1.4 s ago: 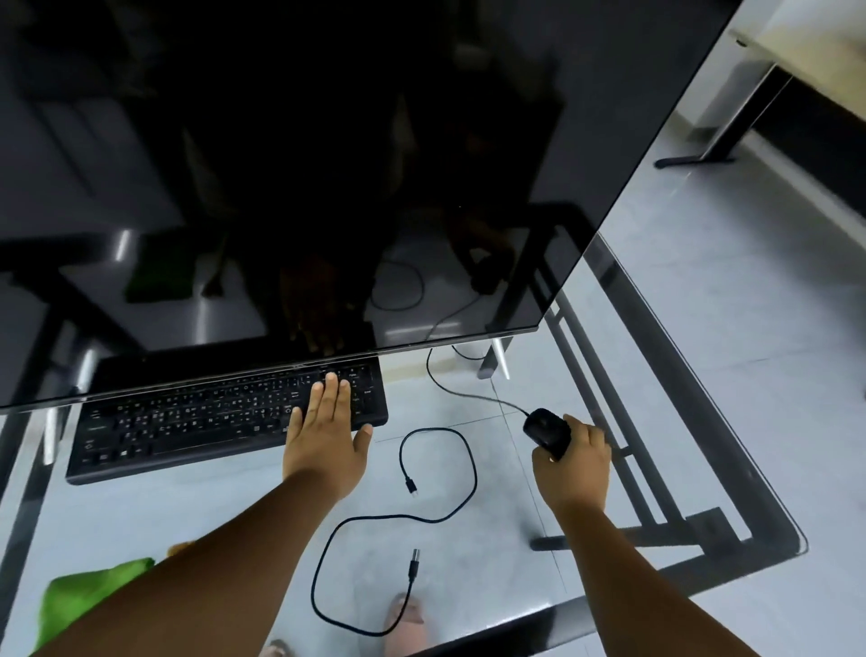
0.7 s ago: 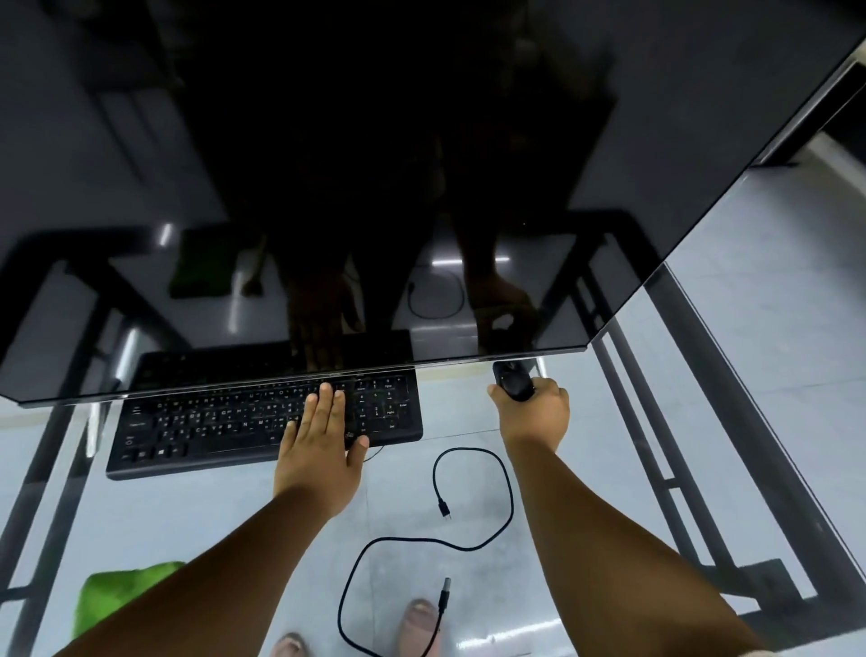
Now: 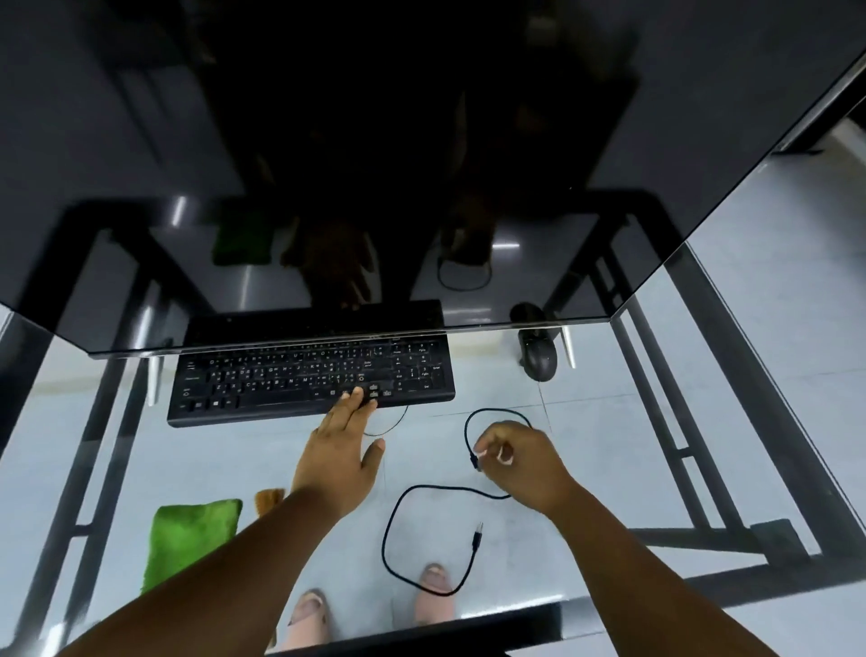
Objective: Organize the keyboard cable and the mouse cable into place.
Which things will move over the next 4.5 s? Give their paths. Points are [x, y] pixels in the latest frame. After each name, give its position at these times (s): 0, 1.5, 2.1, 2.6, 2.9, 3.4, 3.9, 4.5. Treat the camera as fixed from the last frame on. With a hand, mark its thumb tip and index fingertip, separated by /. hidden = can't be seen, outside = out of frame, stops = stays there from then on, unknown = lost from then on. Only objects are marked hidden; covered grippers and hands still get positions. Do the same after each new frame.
black USB cable: [447, 489] [399, 355] [363, 364] [384, 326] [339, 349] [365, 345] [355, 327] [347, 309]
left hand: [378, 438]/[370, 397] [284, 404]/[272, 451] [169, 346]/[181, 318] [303, 333]/[347, 381] [167, 293]/[195, 275] [270, 361]/[294, 353] [288, 326]/[299, 389] [264, 288]/[286, 329]
right hand: [485, 461]/[479, 454] [455, 359]/[440, 361] [393, 390]/[391, 406] [402, 289]/[412, 297] [388, 370]/[376, 394] [396, 330]/[384, 359] [429, 273]/[422, 297] [404, 320]/[401, 331]

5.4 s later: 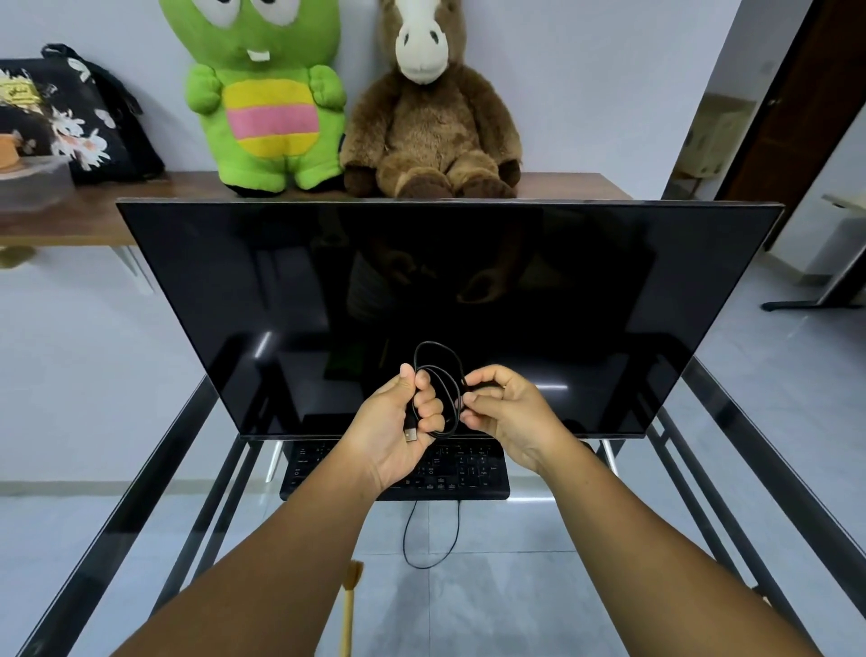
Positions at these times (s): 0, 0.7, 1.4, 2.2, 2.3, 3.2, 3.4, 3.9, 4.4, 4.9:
black USB cable: [437, 390] [447, 390] [447, 398] [457, 403] [458, 405] [469, 407] [471, 412] [501, 436] [531, 473] [534, 471]
left hand: [410, 362]/[425, 382] [425, 374]/[443, 397] [422, 388]/[439, 404] [438, 412]/[444, 422] [438, 416]/[445, 424] [454, 417]/[460, 419] [459, 414]/[456, 415] [496, 441]/[493, 436] [529, 461]/[515, 456] [526, 455]/[512, 447]
right hand: [464, 399]/[463, 386] [459, 384]/[472, 394] [471, 393]/[472, 383] [480, 409]/[483, 396] [480, 406]/[484, 396] [493, 411]/[494, 403] [497, 420]/[498, 412] [526, 444]/[530, 441] [561, 518]/[564, 488] [563, 523]/[565, 495]

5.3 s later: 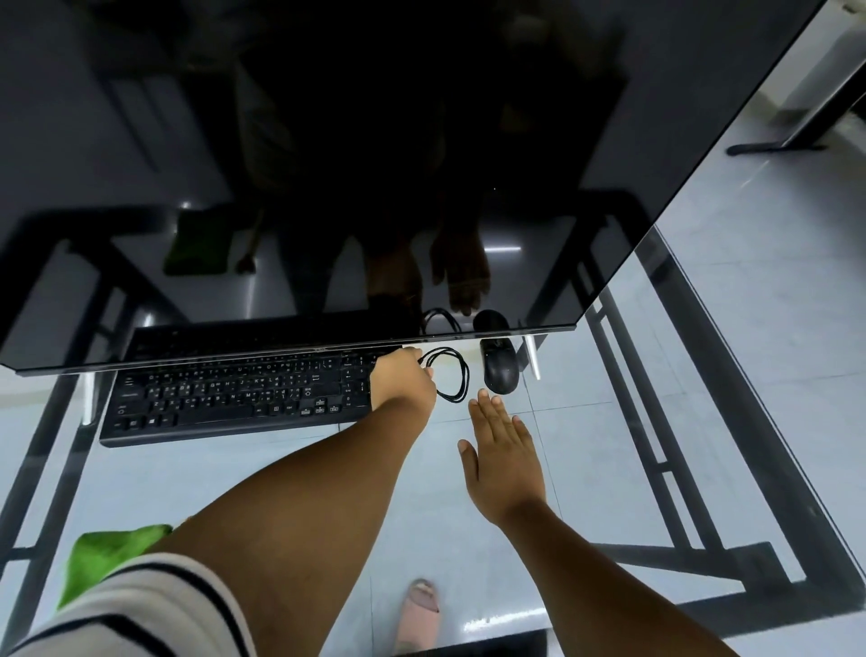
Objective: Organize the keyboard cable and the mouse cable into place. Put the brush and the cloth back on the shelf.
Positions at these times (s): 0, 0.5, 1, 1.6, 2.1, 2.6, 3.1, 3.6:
green cloth with black edge: [108, 558] [108, 558] [103, 619] [115, 617] outside hidden outside outside
wooden-handled brush: [216, 536] [216, 536] [233, 575] [251, 526] [95, 344] outside outside outside
left hand: [421, 364]/[414, 346] [338, 417]/[335, 375] [97, 557]/[39, 522] [104, 584]/[69, 589] outside unknown
right hand: [468, 439]/[475, 399] [424, 463]/[437, 417] [181, 574]/[222, 572] [191, 553]/[211, 562] outside/[10, 411] unknown

